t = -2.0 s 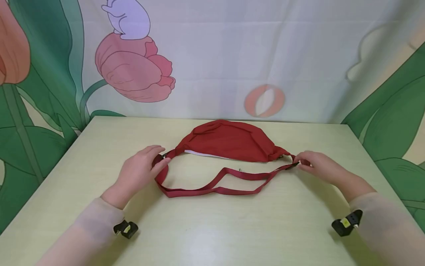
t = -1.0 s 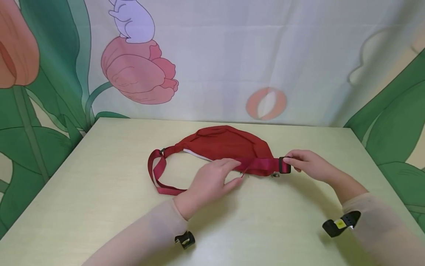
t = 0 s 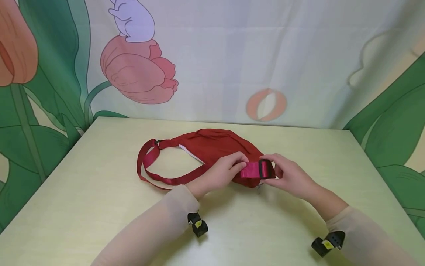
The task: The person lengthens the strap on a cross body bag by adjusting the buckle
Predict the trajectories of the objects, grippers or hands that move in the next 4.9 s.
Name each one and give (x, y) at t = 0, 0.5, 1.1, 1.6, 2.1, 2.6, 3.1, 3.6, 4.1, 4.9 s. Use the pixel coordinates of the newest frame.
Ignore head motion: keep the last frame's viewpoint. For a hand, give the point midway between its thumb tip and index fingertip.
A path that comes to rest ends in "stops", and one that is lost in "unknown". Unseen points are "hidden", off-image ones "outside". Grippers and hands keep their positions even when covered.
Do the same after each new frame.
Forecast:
left hand: (245, 163) (245, 168) (244, 171) (242, 171) (242, 170) (244, 169) (246, 169) (239, 171) (246, 171) (239, 174)
right hand: (258, 168) (257, 168) (256, 170) (255, 170) stops

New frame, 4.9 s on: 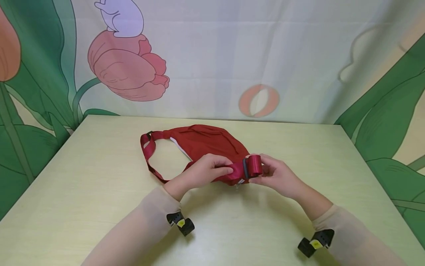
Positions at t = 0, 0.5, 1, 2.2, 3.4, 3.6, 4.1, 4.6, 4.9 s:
left hand: (232, 169) (236, 165) (237, 166) (231, 167) (243, 165) (245, 166) (242, 162) (241, 164) (237, 160)

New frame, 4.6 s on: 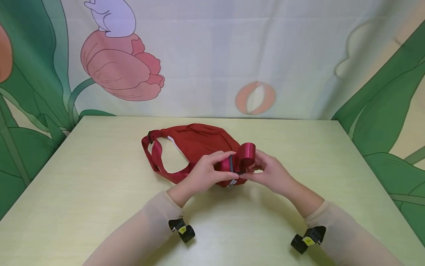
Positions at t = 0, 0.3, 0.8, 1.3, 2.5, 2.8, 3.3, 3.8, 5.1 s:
left hand: (237, 163) (233, 160) (226, 158) (229, 160) (221, 157) (220, 157) (217, 155) (220, 159) (223, 168)
right hand: (239, 164) (239, 164) (240, 164) (238, 167) (248, 166) (250, 165) (256, 163) (259, 164) (236, 164)

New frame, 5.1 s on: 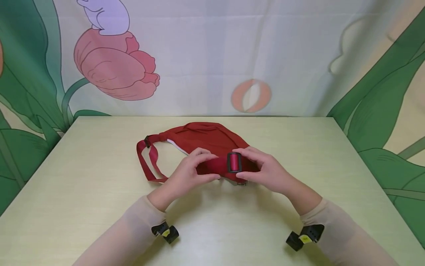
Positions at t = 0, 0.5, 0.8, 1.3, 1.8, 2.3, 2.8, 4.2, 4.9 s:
left hand: (220, 166) (225, 166) (228, 162) (219, 163) (220, 163) (227, 160) (224, 160) (229, 157) (219, 155)
right hand: (232, 162) (232, 161) (230, 162) (235, 156) (236, 154) (234, 157) (237, 154) (236, 154) (239, 154)

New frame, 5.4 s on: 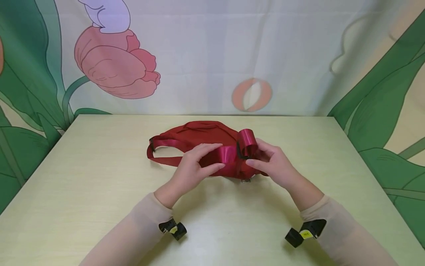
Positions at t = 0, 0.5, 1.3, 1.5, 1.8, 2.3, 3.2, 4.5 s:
left hand: (223, 154) (227, 154) (232, 157) (231, 157) (232, 155) (232, 155) (226, 158) (226, 155)
right hand: (242, 150) (242, 149) (238, 152) (237, 154) (236, 156) (233, 159) (234, 161) (228, 160)

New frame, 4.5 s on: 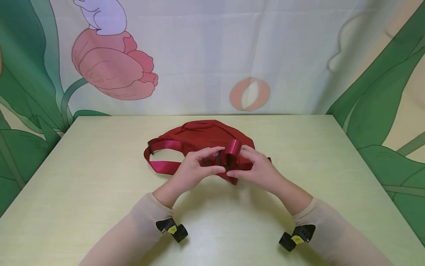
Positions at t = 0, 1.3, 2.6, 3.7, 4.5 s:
left hand: (224, 156) (214, 151) (218, 153) (224, 158) (215, 164)
right hand: (226, 161) (234, 163) (227, 162) (224, 161) (230, 160)

